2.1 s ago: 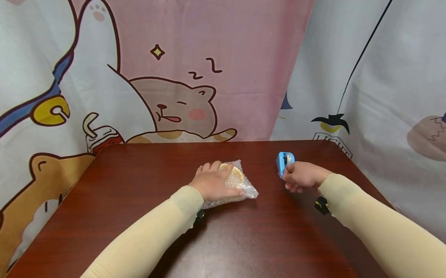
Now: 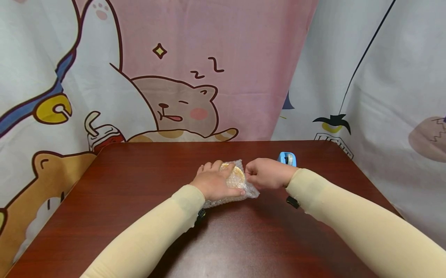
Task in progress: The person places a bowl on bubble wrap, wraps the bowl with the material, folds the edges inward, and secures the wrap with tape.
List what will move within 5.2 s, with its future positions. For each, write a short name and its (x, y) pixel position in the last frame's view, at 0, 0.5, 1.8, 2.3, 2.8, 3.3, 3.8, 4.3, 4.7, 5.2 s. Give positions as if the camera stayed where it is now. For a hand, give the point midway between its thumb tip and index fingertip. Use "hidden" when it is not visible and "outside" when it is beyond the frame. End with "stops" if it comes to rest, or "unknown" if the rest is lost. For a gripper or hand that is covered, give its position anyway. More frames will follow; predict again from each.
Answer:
strip of clear tape: (244, 174) (240, 172) (236, 175) (235, 176) (235, 177) (234, 178) stops
right hand: (255, 183) (250, 182) (248, 181) (248, 183) (246, 184) (245, 185) (242, 183) (242, 183) (244, 183) (245, 186)

